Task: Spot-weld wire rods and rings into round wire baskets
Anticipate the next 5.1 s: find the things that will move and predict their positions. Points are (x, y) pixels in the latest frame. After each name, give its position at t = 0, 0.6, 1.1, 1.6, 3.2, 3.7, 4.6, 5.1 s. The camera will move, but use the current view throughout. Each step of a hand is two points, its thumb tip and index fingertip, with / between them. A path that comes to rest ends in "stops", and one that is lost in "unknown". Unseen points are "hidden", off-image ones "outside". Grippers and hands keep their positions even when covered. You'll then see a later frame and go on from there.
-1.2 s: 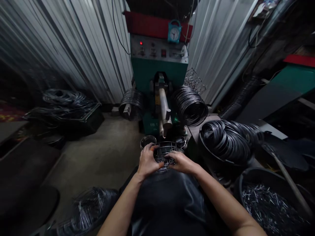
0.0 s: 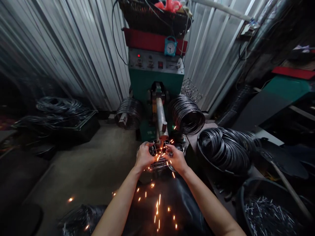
round wire basket: (160, 157) (159, 150) (156, 151) (156, 151) (156, 151) (152, 154) (163, 170) (161, 165)
bunch of short wire rods: hidden (185, 177) (182, 166) (179, 173) (182, 177) (181, 178) hidden hidden
left hand: (157, 155)/(154, 145) (156, 149)/(151, 140) (166, 165)/(159, 158) (171, 182)/(172, 189) (157, 171)/(150, 162) (149, 162)/(138, 149) (157, 176)/(156, 160) (156, 170)/(155, 155)
right hand: (165, 155)/(164, 148) (183, 164)/(184, 171) (187, 154)/(183, 161) (182, 160)/(179, 167) (176, 175)/(175, 175) (175, 182)/(175, 176) (165, 176)/(159, 174) (163, 170)/(159, 170)

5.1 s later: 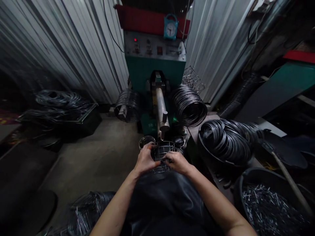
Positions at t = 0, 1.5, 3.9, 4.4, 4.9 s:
round wire basket: (163, 156) (161, 146) hidden hidden (164, 158)
left hand: (158, 161)/(157, 147) (159, 145)/(155, 135) unknown
right hand: (165, 160)/(161, 160) (176, 154)/(177, 151) unknown

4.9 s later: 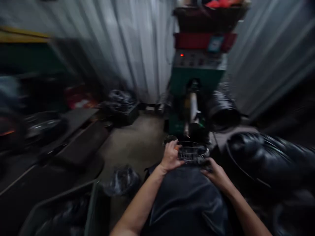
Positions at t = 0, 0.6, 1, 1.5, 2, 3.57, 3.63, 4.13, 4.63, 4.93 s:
round wire basket: (191, 154) (194, 162) (191, 160) (190, 151) (189, 149) (186, 141) (185, 141) (184, 151) (187, 153) (189, 153)
bunch of short wire rods: hidden hidden hidden hidden hidden (215, 180) (218, 179) (215, 180) (219, 185) (207, 175)
left hand: (186, 163)/(183, 147) (188, 166)/(188, 152) (187, 162)/(186, 149) (186, 154)/(185, 142) (186, 148)/(186, 138) (183, 147)/(173, 133) (182, 147)/(172, 134) (180, 155)/(173, 141) (182, 160)/(179, 144) (185, 160)/(182, 147)

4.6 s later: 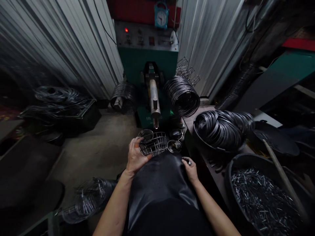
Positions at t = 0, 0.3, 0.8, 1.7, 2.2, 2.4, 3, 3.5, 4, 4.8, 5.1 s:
round wire basket: (154, 144) (156, 144) (159, 147) (157, 140) (156, 137) (157, 135) (155, 133) (153, 133) (153, 136) (154, 140) (155, 138)
bunch of short wire rods: (188, 162) (176, 158) (164, 152) hidden hidden hidden (179, 157) (182, 162) (184, 161) (186, 158) hidden
left hand: (150, 153)/(143, 138) (153, 152)/(148, 140) (155, 155)/(153, 142) (154, 140)/(151, 129) (155, 134)/(152, 126) (154, 135)/(151, 126) (156, 129)/(149, 122) (148, 138)/(138, 128) (148, 141)/(138, 130) (145, 145)/(140, 133) (150, 124)/(148, 128)
right hand: (183, 160)/(182, 160) (174, 161)/(171, 156) (162, 153)/(157, 152) (161, 141)/(155, 140) (160, 135)/(156, 130) (167, 138)/(169, 138) (176, 150)/(178, 149) (178, 161)/(178, 160) (183, 166)/(177, 161) (183, 155)/(183, 157) (163, 123)/(163, 124)

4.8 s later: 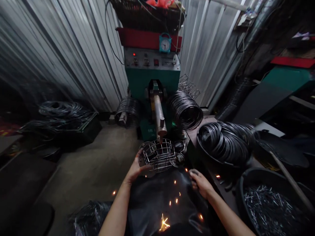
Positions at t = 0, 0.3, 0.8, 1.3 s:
round wire basket: (158, 155) (159, 154) (160, 156) (146, 191)
left hand: (149, 163)/(144, 148) (154, 139)/(152, 143) (145, 139)/(146, 139) (134, 189)/(139, 186)
right hand: (190, 172)/(189, 174) (168, 138)/(167, 139) (164, 134)/(164, 136) (162, 146)/(164, 149)

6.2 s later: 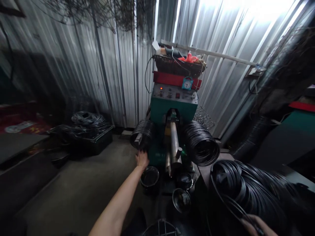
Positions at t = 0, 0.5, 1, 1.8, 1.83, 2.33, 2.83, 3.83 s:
round wire basket: (160, 229) (160, 229) (160, 229) outside outside outside outside outside
large wire ring: (235, 206) hidden hidden outside outside outside outside outside
small thin wire ring: hidden (142, 147) (126, 188) outside outside outside stops
left hand: (147, 156)/(147, 150) (145, 162)/(147, 157) (124, 197)/(130, 177) outside outside outside outside outside

